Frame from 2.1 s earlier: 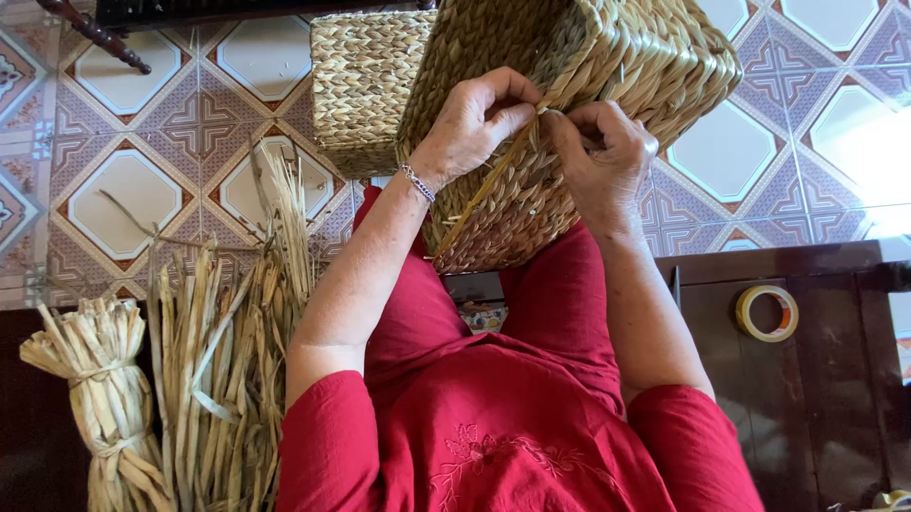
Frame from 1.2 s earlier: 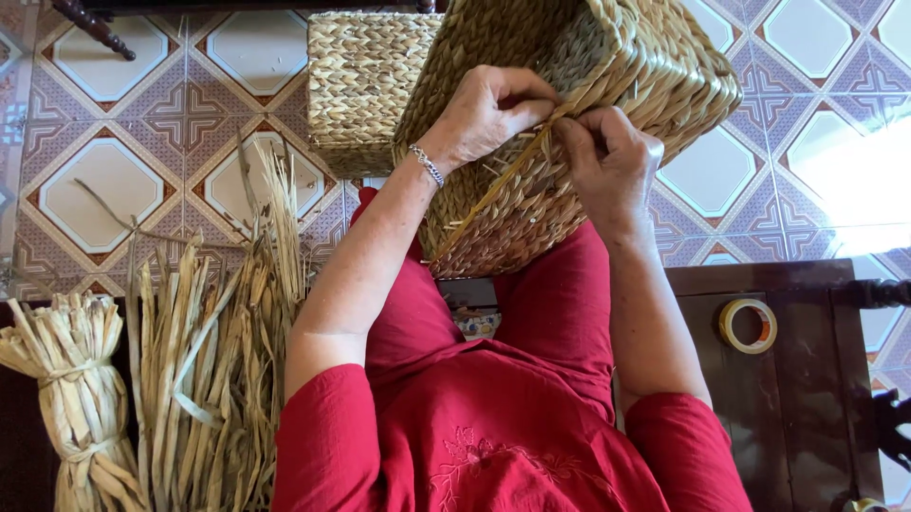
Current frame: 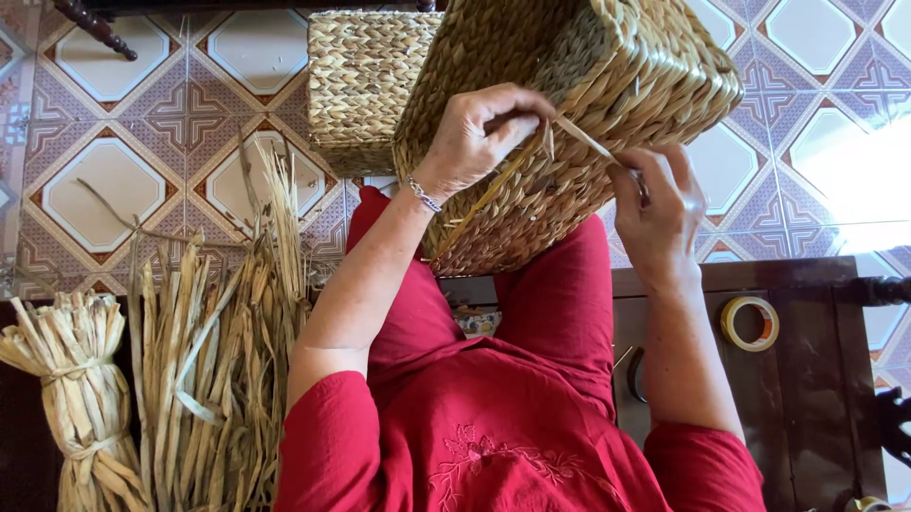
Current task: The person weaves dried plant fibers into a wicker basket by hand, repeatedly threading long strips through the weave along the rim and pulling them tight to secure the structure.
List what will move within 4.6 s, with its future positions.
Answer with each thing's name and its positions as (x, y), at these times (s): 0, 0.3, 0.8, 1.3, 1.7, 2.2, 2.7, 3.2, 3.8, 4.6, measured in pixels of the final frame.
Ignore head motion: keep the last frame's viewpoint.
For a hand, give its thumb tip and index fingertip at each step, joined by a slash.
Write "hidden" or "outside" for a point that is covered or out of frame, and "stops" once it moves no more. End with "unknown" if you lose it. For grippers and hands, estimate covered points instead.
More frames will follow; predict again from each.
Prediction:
rectangular woven basket with handle slots: (552, 125) (557, 129) (558, 150) (564, 138) (570, 121) (559, 109) (561, 124) (570, 136) (504, 110) (535, 95)
long dried fiber strip: (587, 139) (595, 155) (576, 220) (493, 210) (428, 163) (218, 108) (352, 116) (434, 148) (443, 100) (446, 74)
left hand: (536, 117)/(551, 110) (543, 128)/(546, 122) (562, 147)/(550, 137) (519, 137)/(538, 138) (438, 94)/(463, 98) (120, 102)/(135, 95) (190, 143)/(229, 146) (500, 217)/(497, 209) (533, 167)/(512, 185) (529, 107)/(523, 115)
right hand: (612, 162)/(623, 160) (624, 189)/(638, 188) (578, 264)/(592, 268) (556, 183)/(570, 181) (566, 129)/(570, 131) (563, 115)/(569, 111) (567, 129)/(574, 127) (621, 122)/(627, 122) (630, 34)/(634, 27) (621, 12)/(622, 4)

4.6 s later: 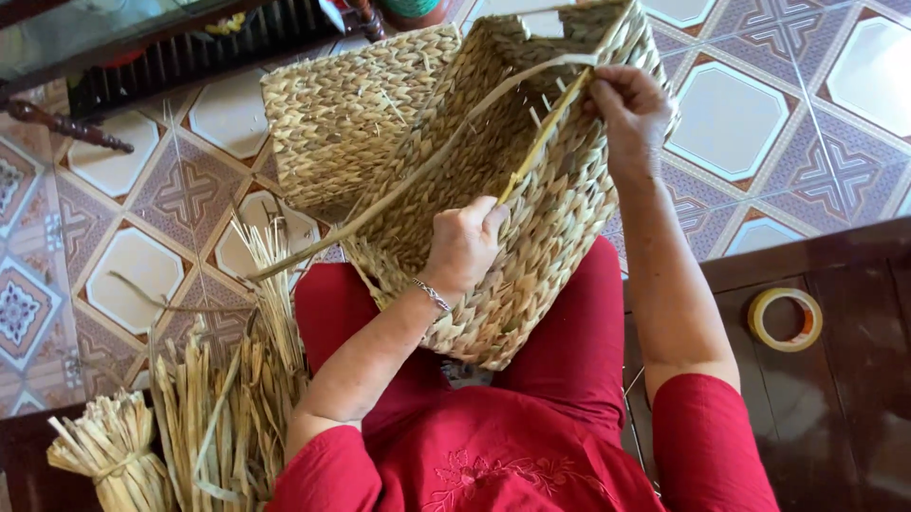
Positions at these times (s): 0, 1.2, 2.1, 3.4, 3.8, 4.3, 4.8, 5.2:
rectangular woven basket with handle slots: (512, 185) (518, 173) (527, 172) (521, 171) (513, 173) (521, 181) stops
long dried fiber strip: (420, 171) (361, 191) (393, 118) (191, 107) (192, 70) outside outside outside
left hand: (506, 206)/(501, 211) (446, 138)/(393, 69) (411, 106)/(415, 90) outside/(10, 151) (412, 45)/(409, 51) (503, 71)/(493, 43) (504, 70)/(501, 51) (519, 76)/(517, 59)
right hand: (595, 81)/(595, 74) (569, 78)/(569, 71) (561, 71)/(563, 63) (558, 65)/(560, 60) (560, 75)/(560, 66) (554, 73)/(559, 69) (557, 65)/(558, 70) (539, 81)/(549, 81)

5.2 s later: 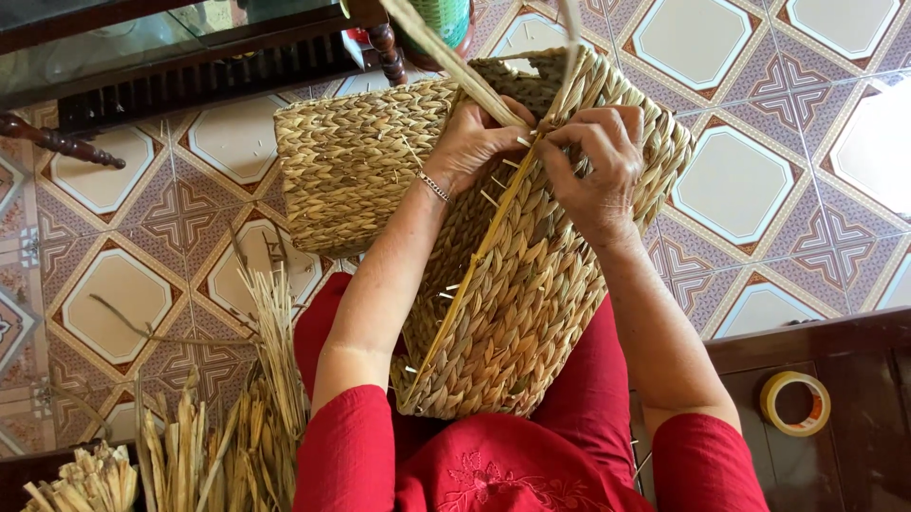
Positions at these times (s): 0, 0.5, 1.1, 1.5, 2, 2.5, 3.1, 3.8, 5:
long dried fiber strip: (434, 47) (394, 48) (427, 43) (458, 42) (467, 40) (497, 42) (535, 24) (590, 266) (612, 278)
left hand: (529, 133)/(528, 118) (520, 125)/(523, 114) (524, 123)/(523, 105) (533, 124)/(526, 108) (532, 120)/(524, 110) (537, 118)/(508, 93) (545, 120)/(541, 117) (528, 111)/(510, 63) (547, 107)/(538, 110)
right hand: (548, 140)/(558, 141) (557, 139)/(553, 135) (549, 139)/(551, 140) (544, 147)/(553, 143) (541, 151)/(558, 148) (556, 154)/(561, 160) (579, 252)/(588, 260) (683, 461)/(685, 457) (651, 256)/(650, 238)

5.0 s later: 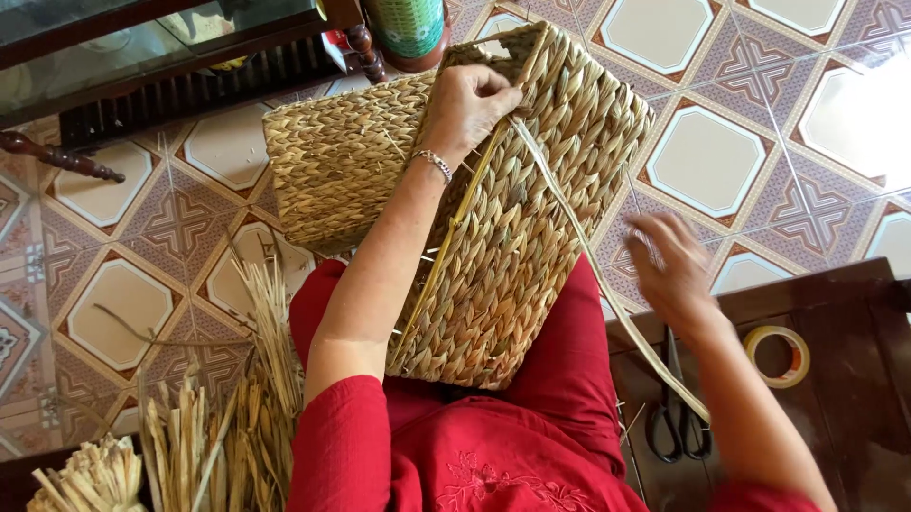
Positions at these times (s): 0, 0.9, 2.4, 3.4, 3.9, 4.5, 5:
long dried fiber strip: (592, 263) (592, 268) (511, 184) (246, 100) (216, 97) (213, 57) (324, 64)
left hand: (517, 97)/(509, 101) (512, 129)/(508, 120) (453, 83)/(466, 97) (36, 62)/(13, 66) (69, 128)/(78, 134) (376, 119)/(388, 136) (483, 123)/(479, 112)
right hand: (628, 238)/(626, 221) (550, 185)/(557, 203) (516, 113)/(524, 99) (536, 119)/(525, 99) (518, 108)/(524, 110) (516, 96)/(521, 97) (522, 127)/(515, 102)

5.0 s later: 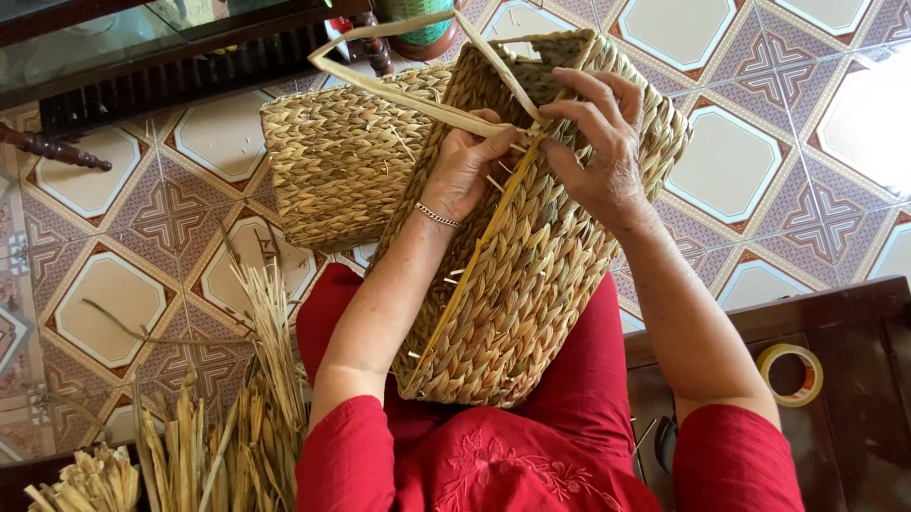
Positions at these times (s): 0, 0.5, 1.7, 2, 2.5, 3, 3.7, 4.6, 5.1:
long dried fiber strip: (342, 68) (398, 47) (474, 38) (493, 72) (636, 267) (613, 298) (623, 285) (594, 276) (552, 267)
left hand: (506, 133)/(500, 120) (528, 136)/(519, 119) (534, 118)/(530, 116) (538, 124)/(535, 119) (528, 126)/(533, 124) (547, 121)/(538, 122) (540, 151)/(529, 126) (544, 150)/(537, 123) (534, 133)/(531, 137)
right hand: (549, 140)/(545, 114) (560, 141)/(565, 133) (552, 168)/(563, 175) (629, 255)/(631, 254) (765, 407)/(766, 410) (749, 392)/(753, 375) (557, 191)/(572, 201) (579, 228)/(565, 241) (590, 137)/(581, 120)

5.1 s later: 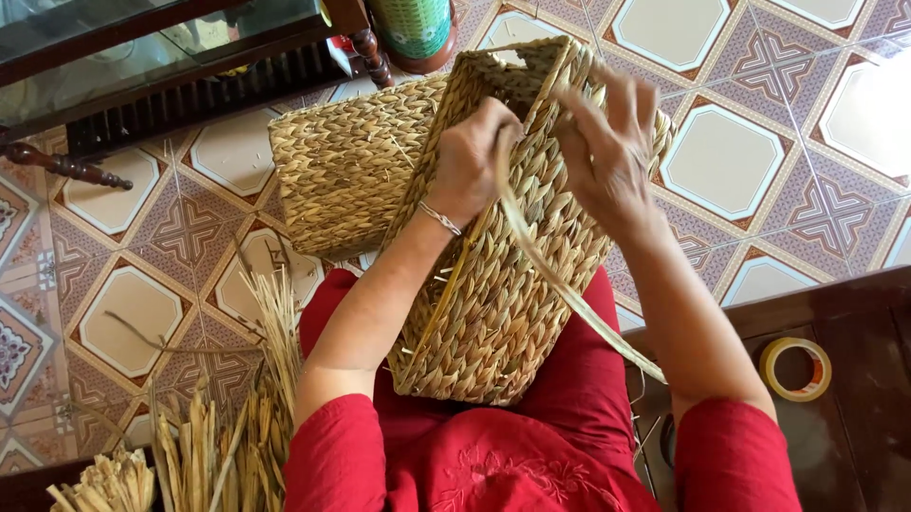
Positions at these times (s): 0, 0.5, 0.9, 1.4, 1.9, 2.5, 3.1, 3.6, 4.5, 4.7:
rectangular woven basket with handle slots: (512, 220) (507, 218) (502, 211) (504, 203) (507, 200) stops
long dried fiber strip: (538, 256) (451, 191) (135, 102) (281, 112) (252, 152) (302, 49) (375, 50) (358, 53) (397, 47) (461, 51)
left hand: (514, 126)/(512, 130) (420, 91)/(432, 101) (175, 60)/(179, 59) (98, 78)/(43, 78) (14, 186)/(21, 190) (478, 123)/(476, 122) (509, 136)/(510, 125) (495, 135)/(499, 123) (508, 131)/(510, 121) (505, 124)/(509, 120)
right hand: (565, 126)/(555, 110) (520, 136)/(532, 98) (530, 135)/(540, 94) (532, 148)/(583, 49) (532, 146)/(581, 53) (525, 144)/(575, 54) (530, 143)/(570, 53) (539, 145)/(566, 60) (528, 142)/(534, 134) (527, 149)/(534, 151)

